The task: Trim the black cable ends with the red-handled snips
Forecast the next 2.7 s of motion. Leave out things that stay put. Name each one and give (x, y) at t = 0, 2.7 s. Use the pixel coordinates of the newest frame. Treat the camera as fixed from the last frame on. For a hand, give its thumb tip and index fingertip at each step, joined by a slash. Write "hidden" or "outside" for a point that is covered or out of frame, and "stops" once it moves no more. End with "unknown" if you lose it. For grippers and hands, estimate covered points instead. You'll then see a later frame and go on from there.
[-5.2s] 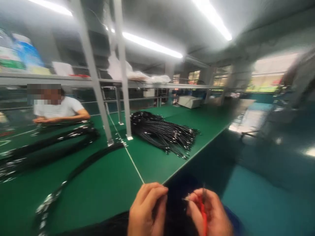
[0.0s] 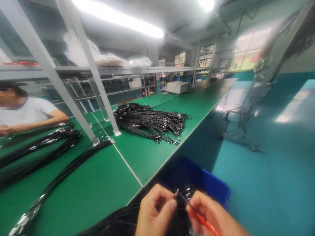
tied bundle of black cables: (106, 226) outside
left hand: (175, 199)/(173, 204) (135, 199)/(139, 194)

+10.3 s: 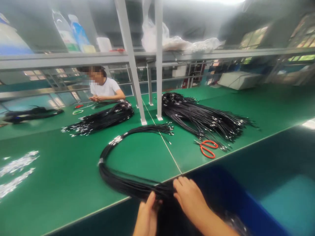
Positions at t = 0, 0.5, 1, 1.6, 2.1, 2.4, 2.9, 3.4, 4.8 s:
tied bundle of black cables: (123, 184) (140, 163) (138, 158) (139, 160) (141, 160) (143, 159) (147, 161) (144, 160) (145, 159)
left hand: (158, 191)/(161, 192) (193, 198)/(189, 195) (189, 191)/(187, 190) (188, 185)/(185, 186) (193, 188)/(189, 189) (194, 185)/(189, 185) (198, 184)/(200, 191) (196, 182)/(194, 181) (192, 175)/(190, 173)
right hand: (178, 196)/(172, 194) (202, 235)/outside (215, 227)/(203, 233) (216, 219)/outside (217, 227)/outside (220, 232)/outside outside outside outside

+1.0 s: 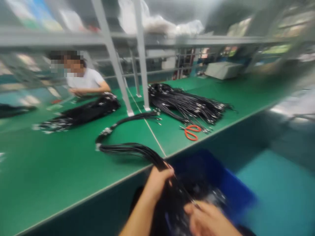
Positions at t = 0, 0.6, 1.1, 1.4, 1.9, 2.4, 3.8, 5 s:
tied bundle of black cables: (125, 149) (126, 151) (128, 150) (129, 149) (135, 151) stops
left hand: (176, 175)/(174, 174) (176, 169)/(173, 171) (179, 171)/(176, 173) (180, 169)/(177, 170) (185, 168)/(187, 174) (184, 167)/(183, 166) (180, 161)/(179, 160) (180, 160)/(179, 160)
right hand: (198, 202)/(189, 210) (200, 196)/(199, 215) (201, 202)/(201, 220) (202, 206)/(205, 226) (212, 219)/outside (233, 227)/outside (216, 221)/outside (219, 233)/outside

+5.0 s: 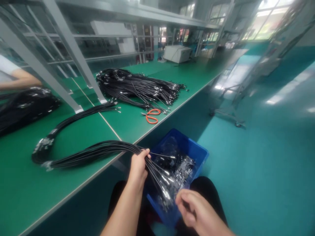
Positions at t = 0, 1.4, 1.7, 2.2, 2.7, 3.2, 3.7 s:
left hand: (147, 145)/(147, 145) (144, 142)/(144, 142) (143, 141)/(145, 141) (142, 145)/(142, 148) (140, 146)/(139, 149) (140, 146)/(138, 150) (142, 148)/(139, 152)
right hand: (179, 191)/(181, 203) (166, 188)/(164, 207) (176, 197)/(180, 217) (168, 191)/(167, 205) (170, 192)/(169, 207) (173, 186)/(179, 206) (161, 171)/(163, 188)

